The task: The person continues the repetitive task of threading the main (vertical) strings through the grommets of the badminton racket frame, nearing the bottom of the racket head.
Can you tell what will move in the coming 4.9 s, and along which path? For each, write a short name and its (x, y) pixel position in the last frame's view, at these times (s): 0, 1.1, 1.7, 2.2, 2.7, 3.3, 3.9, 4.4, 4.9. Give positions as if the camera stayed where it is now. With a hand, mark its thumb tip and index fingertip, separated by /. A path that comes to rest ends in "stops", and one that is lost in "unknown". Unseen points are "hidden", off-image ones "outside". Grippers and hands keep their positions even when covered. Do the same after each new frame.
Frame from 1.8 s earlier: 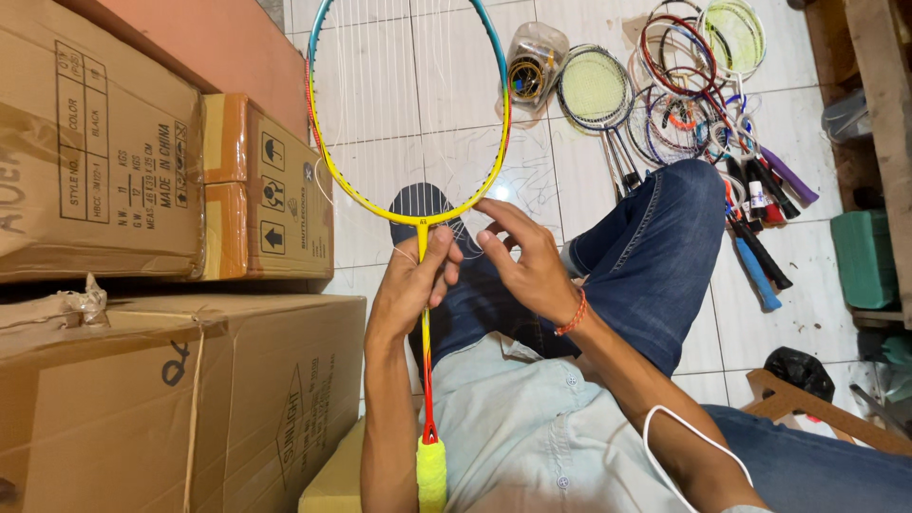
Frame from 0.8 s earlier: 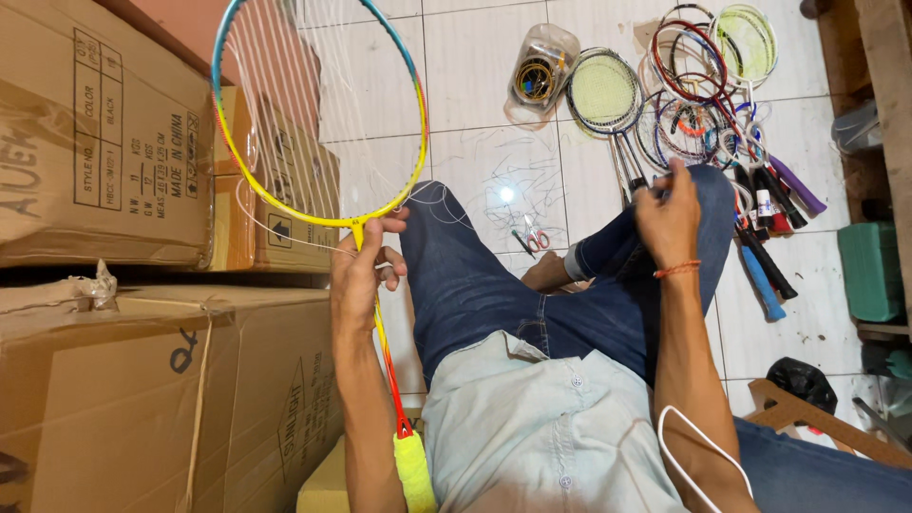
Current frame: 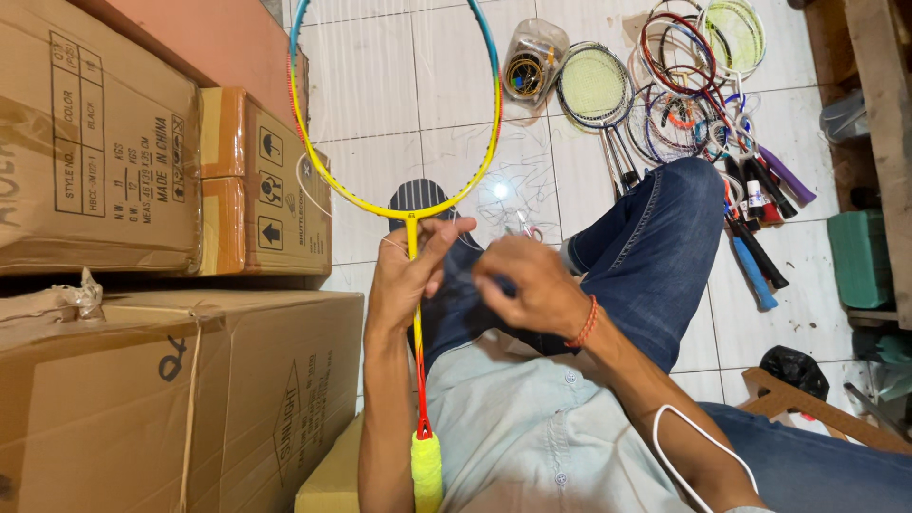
yellow, teal and red badminton racket: (410, 215) (416, 221) (368, 230) (347, 236) (336, 241) (455, 226) (463, 225) (496, 260) (511, 261)
white racket string: (467, 242) (478, 253) (542, 230) (553, 227) (564, 236) (509, 235) (505, 281) (552, 279) (556, 283)
left hand: (454, 224)/(465, 226) (460, 257)/(435, 251) (410, 254)/(383, 262) (389, 260)/(365, 266) (377, 258)/(358, 264) (499, 219)/(497, 241) (517, 217)/(517, 267) (543, 266)/(546, 260) (402, 183)/(370, 143)
right hand: (473, 278)/(478, 280) (601, 195)/(580, 203) (738, 164)/(738, 155) (779, 178)/(791, 165) (826, 175)/(821, 171) (537, 214)/(527, 248) (504, 267)/(526, 311) (571, 239)/(549, 274) (575, 247)/(544, 260)

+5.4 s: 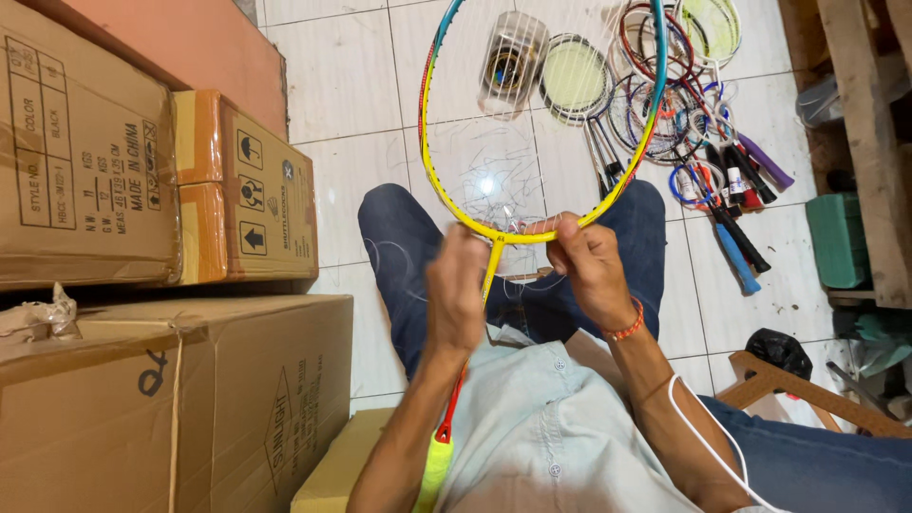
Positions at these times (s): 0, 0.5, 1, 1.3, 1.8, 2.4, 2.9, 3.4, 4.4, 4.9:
yellow, teal and red badminton racket: (500, 238) (472, 232) (430, 256) (429, 271) (423, 272) (442, 287) (439, 314) (449, 324) (468, 352) (470, 350)
white racket string: (522, 288) (514, 284) (494, 284) (497, 289) (495, 296) (506, 293) (503, 308) (516, 285) (580, 188) (594, 160)
left hand: (473, 243)/(491, 250) (503, 232)/(516, 231) (478, 258)/(485, 246) (476, 277)/(481, 256) (470, 281)/(478, 257) (487, 289)/(489, 271) (481, 313)/(482, 298) (484, 325)/(488, 307) (503, 356)/(508, 347) (507, 350)/(512, 342)
right hand: (564, 217)/(529, 237) (530, 249)/(545, 283) (539, 262)/(521, 232) (512, 263)/(507, 263) (508, 274)/(509, 276) (512, 251)/(501, 251) (499, 280)/(496, 278) (534, 235)/(527, 234) (596, 168)/(591, 171) (623, 141)/(626, 122)

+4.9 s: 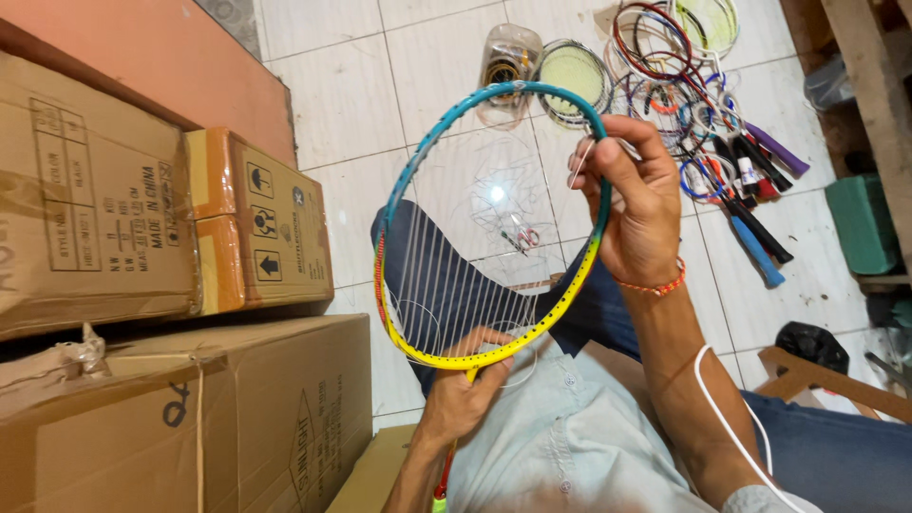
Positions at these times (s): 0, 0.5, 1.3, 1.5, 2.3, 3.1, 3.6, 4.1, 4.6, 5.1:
yellow, teal and red badminton racket: (472, 363) (445, 347) (447, 348) (448, 341) (452, 277) (460, 288) (456, 264) (330, 283) (352, 273) (385, 265)
white racket string: (579, 168) (544, 124) (541, 124) (538, 131) (497, 285) (515, 257) (513, 268) (434, 296) (451, 294) (459, 289)
left hand: (511, 361)/(516, 353) (484, 347)/(489, 337) (487, 348)/(492, 341) (483, 340)/(499, 300) (491, 270)/(502, 290) (509, 268)/(504, 325) (498, 271)/(528, 263) (371, 274)/(399, 247) (388, 263)/(413, 239) (424, 264)/(446, 239)
right hand: (604, 147)/(607, 129) (674, 156)/(622, 160) (561, 113)/(567, 113) (547, 119)/(559, 117) (534, 232)/(529, 238) (530, 229)/(520, 227) (551, 226)/(541, 223) (609, 166)/(601, 173) (591, 171)/(593, 193) (510, 210)/(525, 236)

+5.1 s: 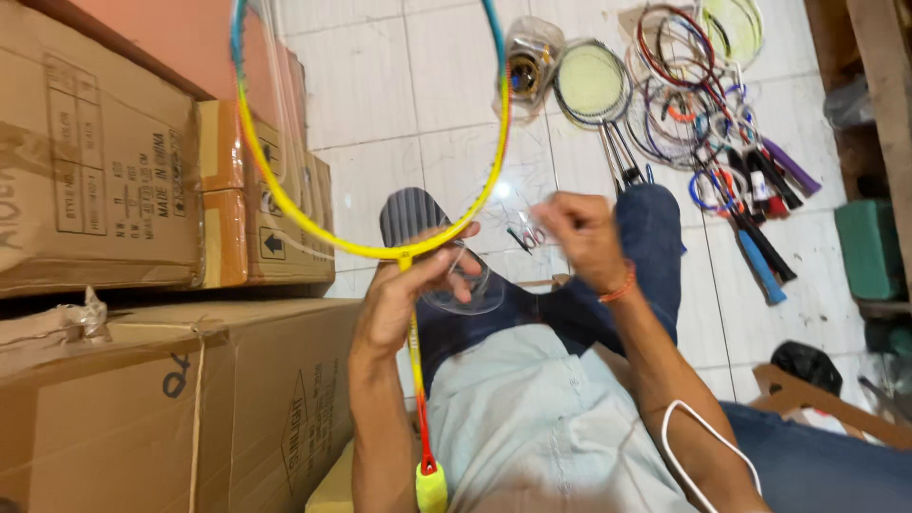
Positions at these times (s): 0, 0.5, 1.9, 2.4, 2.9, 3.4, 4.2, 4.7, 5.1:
yellow, teal and red badminton racket: (405, 252) (402, 252) (400, 240) (405, 244) (400, 251) (379, 249) (370, 247) (327, 260) (429, 248)
white racket string: (473, 282) (462, 261) (451, 269) (458, 261) (468, 270) (447, 276) (435, 250) (409, 282) (489, 261)
left hand: (445, 254)/(468, 230) (441, 253)/(471, 241) (440, 237)/(469, 220) (446, 244)/(474, 229) (439, 248)/(465, 232) (423, 247)/(452, 230) (411, 244)/(440, 226) (371, 252)/(397, 228) (469, 247)/(492, 235)
right hand: (532, 206)/(545, 234) (567, 185)/(552, 155) (602, 171)/(606, 193) (581, 196)/(582, 206) (602, 187)/(609, 207) (582, 187)/(580, 194) (577, 201)/(583, 194) (578, 199)/(583, 215) (515, 193)/(516, 236)

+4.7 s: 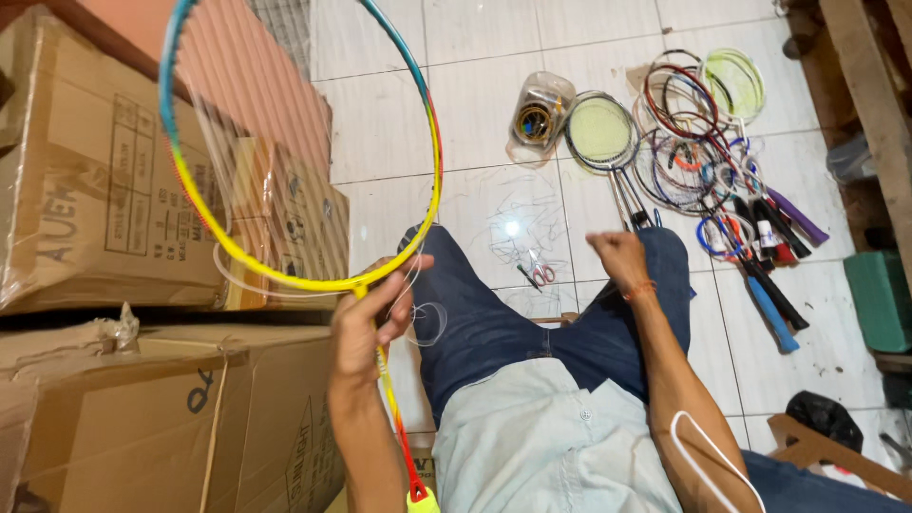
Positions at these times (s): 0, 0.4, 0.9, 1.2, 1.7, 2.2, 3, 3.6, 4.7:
yellow, teal and red badminton racket: (358, 284) (452, 276) (413, 273) (395, 280) (439, 273) (459, 273) (455, 306) (451, 312) (459, 318)
white racket string: (425, 311) (507, 291) (459, 270) (447, 268) (511, 269) (521, 296) (550, 315) stops
left hand: (399, 278)/(423, 257) (490, 277)/(511, 267) (447, 268)/(468, 256) (435, 277)/(460, 260) (491, 268)/(491, 255) (511, 276)/(523, 260) (510, 311)/(521, 289) (507, 317)/(520, 295) (511, 324)/(521, 305)
right hand: (590, 238)/(595, 253) (533, 229)/(533, 269) (574, 223)/(586, 250) (585, 237)/(589, 231) (539, 256)/(556, 290) (510, 306)/(511, 314) (566, 283)/(566, 288) (568, 287)/(565, 291) (565, 274)/(543, 262)

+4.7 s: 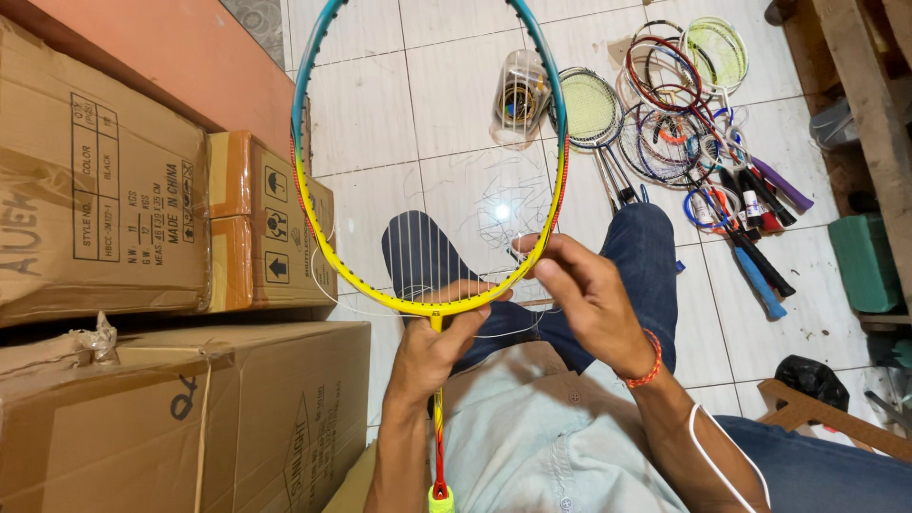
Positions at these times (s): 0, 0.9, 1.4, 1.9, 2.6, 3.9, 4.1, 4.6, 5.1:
yellow, teal and red badminton racket: (436, 309) (486, 358) (488, 359) (459, 350) (462, 346) (468, 341) (458, 331) stops
white racket string: (530, 302) (597, 209) (596, 196) (617, 133) (603, 121) (574, 172) (541, 259) stops
left hand: (489, 312)/(499, 292) (524, 348)/(540, 342) (526, 348)/(542, 339) (503, 348)/(518, 332) (506, 346)/(523, 334) (502, 339)/(515, 324) (503, 322)/(509, 307) stops
right hand: (539, 259)/(516, 247) (617, 191)/(611, 203) (619, 173)/(616, 183) (702, 148)/(704, 154) (630, 114)/(656, 107) (579, 160)/(602, 129) (550, 236)/(549, 223) (550, 241)/(545, 232) (554, 254)/(549, 245)

